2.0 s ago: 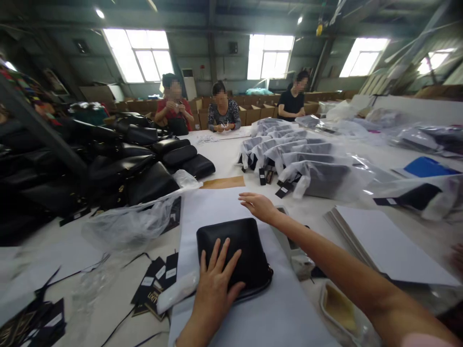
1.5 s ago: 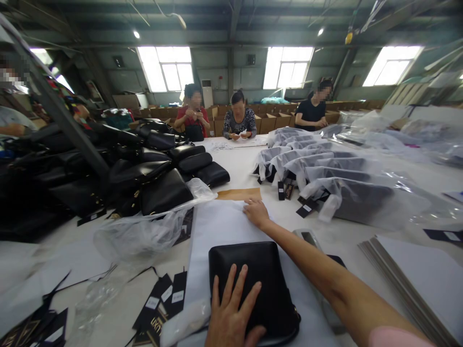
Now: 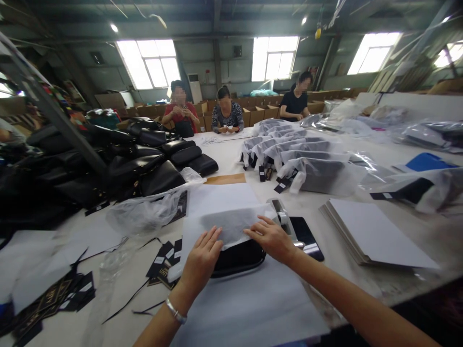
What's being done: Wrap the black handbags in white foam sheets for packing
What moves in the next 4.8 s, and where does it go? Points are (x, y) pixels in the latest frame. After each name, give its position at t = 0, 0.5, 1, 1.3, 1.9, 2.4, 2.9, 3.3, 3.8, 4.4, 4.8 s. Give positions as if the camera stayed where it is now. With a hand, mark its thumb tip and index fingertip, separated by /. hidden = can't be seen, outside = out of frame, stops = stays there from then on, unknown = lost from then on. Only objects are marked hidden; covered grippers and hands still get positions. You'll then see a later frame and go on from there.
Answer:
black handbag: (235, 249) (234, 244) (232, 240) stops
white foam sheet: (231, 226) (233, 229) (234, 269) (232, 274) (232, 275) (233, 250) (231, 238) (232, 237) (230, 236) stops
left hand: (217, 246)/(221, 247) (232, 257)/(234, 241) (229, 268)/(235, 249) (228, 268)/(234, 250) (232, 264)/(233, 246) (227, 253)/(227, 252) (219, 243)/(224, 243) (221, 242)/(220, 235) (210, 236)/(213, 232) (207, 232)/(213, 224) (220, 237)/(228, 226)
right hand: (253, 233)/(244, 233) (257, 247)/(246, 247) (270, 341)/(261, 317) (262, 321)/(264, 322) (260, 289)/(259, 292) (247, 240)/(246, 238) (249, 238)/(247, 239) (245, 234)/(247, 234) (243, 232)/(246, 231) (242, 226)/(242, 227) (239, 223)/(240, 222)

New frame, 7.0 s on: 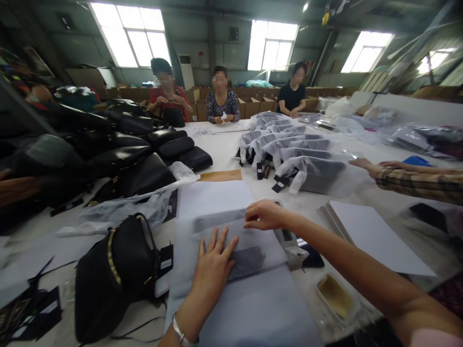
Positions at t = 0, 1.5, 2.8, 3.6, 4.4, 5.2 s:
black handbag: (229, 244) (228, 243) (226, 250) (225, 250) (222, 238) (239, 179)
white foam sheet: (229, 241) (228, 245) (221, 246) (222, 248) (225, 234) (245, 176)
clear tape strip: (242, 227) (243, 225) (243, 225) (243, 225) (240, 211) hidden
clear tape strip: hidden (309, 263) (208, 234) (212, 229) (215, 215) hidden
left hand: (227, 258)/(237, 238) (228, 258)/(236, 239) (204, 240)/(199, 214) (204, 239)/(199, 215) (194, 209)/(196, 200) (222, 185)/(211, 172)
right hand: (246, 227)/(250, 226) (313, 269)/(305, 264) (211, 235)/(216, 230) (220, 210)/(223, 205) (244, 251)/(230, 232) (262, 172)/(263, 163)

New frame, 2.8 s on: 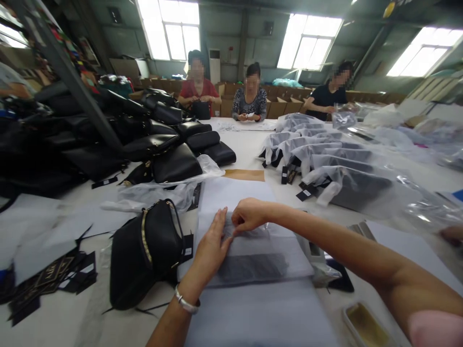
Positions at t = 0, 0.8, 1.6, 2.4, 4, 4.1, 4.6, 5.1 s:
black handbag: (250, 251) (249, 250) (246, 237) (271, 182) (347, 209) stops
white foam sheet: (250, 247) (249, 248) (248, 234) (273, 180) (344, 202) stops
black handbag: (147, 253) (147, 253) (147, 253) (147, 253) (143, 270) (147, 259) (196, 268) (257, 276)
clear tape strip: (266, 229) (266, 229) (267, 214) hidden hidden hidden hidden hidden
clear tape strip: (233, 231) (236, 227) (243, 214) hidden hidden hidden hidden hidden
left hand: (228, 237)/(226, 210) (228, 236)/(225, 210) (224, 205)/(224, 195) (255, 185)/(242, 169) unknown
right hand: (236, 233)/(241, 229) (247, 209)/(249, 205) (268, 256)/(256, 234) (298, 177)/(298, 168) (180, 257)/(177, 246) (166, 253)/(167, 247) (252, 284)/(234, 279) (296, 310)/(274, 303)

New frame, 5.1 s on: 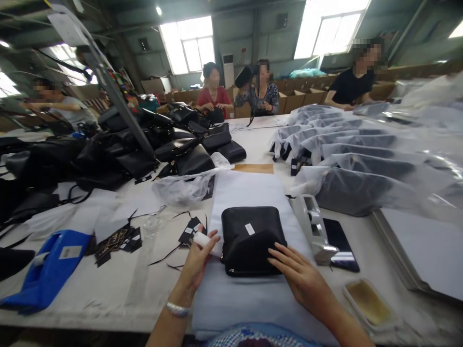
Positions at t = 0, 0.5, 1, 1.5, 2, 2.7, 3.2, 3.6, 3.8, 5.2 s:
black handbag: (253, 240) (253, 241) (253, 242) (253, 242) (254, 242) (253, 222) (251, 223) (251, 223) (252, 223) (254, 226)
white foam sheet: (253, 280) (253, 280) (253, 280) (253, 280) (253, 280) (253, 280) (253, 280) (253, 280) (253, 280) (255, 195)
left hand: (213, 235)/(199, 224) (234, 240)/(232, 229) (240, 250)/(234, 225) (199, 236)/(190, 225) (238, 249)/(229, 227) (255, 231)/(251, 210) (259, 232)/(257, 213) (257, 231)/(257, 213) (255, 231)/(257, 213) (243, 197)/(249, 200)
right hand: (289, 272)/(268, 263) (278, 247)/(286, 228) (276, 248)/(283, 228) (276, 250)/(285, 230) (277, 248)/(287, 229) (308, 247)/(307, 231) (350, 300)/(357, 295) (317, 226)/(317, 223) (270, 188)/(269, 192) (273, 212)/(268, 203)

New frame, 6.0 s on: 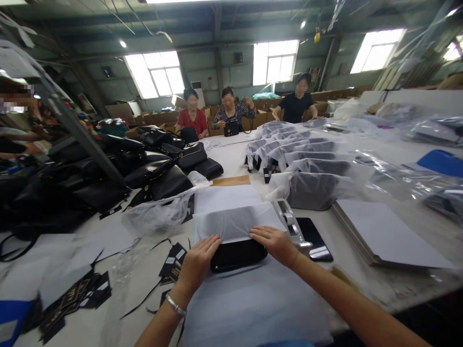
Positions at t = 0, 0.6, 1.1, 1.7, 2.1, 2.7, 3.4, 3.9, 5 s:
black handbag: (237, 246) (236, 241) (237, 240) (235, 239) (236, 237) stops
white foam sheet: (235, 224) (235, 226) (239, 267) (240, 270) (239, 243) (236, 236) stops
left hand: (210, 249)/(221, 241) (237, 255)/(241, 239) (237, 258)/(240, 241) (239, 254)/(239, 237) (237, 253)/(238, 240) (226, 238)/(228, 240) (225, 227)/(227, 219) (237, 241)/(244, 231) (237, 240)/(244, 229)
right hand: (260, 237)/(248, 236) (269, 257)/(258, 256) (274, 317)/(271, 311) (268, 284)/(267, 291) (255, 234)/(254, 237) (249, 234)/(246, 233) (244, 225)/(247, 225) (261, 213)/(259, 208) (314, 256)/(310, 256)

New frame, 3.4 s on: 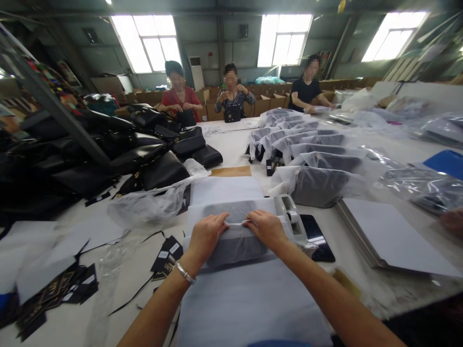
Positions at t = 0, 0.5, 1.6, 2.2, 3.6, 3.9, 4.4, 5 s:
clear tape strip: hidden hidden (315, 252) (312, 243) (245, 219) stops
clear tape strip: hidden hidden hidden hidden (299, 229) (310, 243) (314, 250) (229, 225)
left hand: (225, 225)/(227, 216) (237, 240)/(245, 229) (237, 239)/(244, 227) (236, 238)/(244, 226) (236, 239)/(244, 226) (236, 238)/(244, 226) (236, 238)/(244, 225) (215, 227)/(217, 208)
right hand: (246, 222)/(248, 223) (265, 210)/(262, 205) (322, 262)/(315, 260) (320, 250)/(313, 247) (306, 236)/(302, 237) (318, 251)/(312, 246) (320, 258)/(316, 258) (242, 229)/(234, 227)

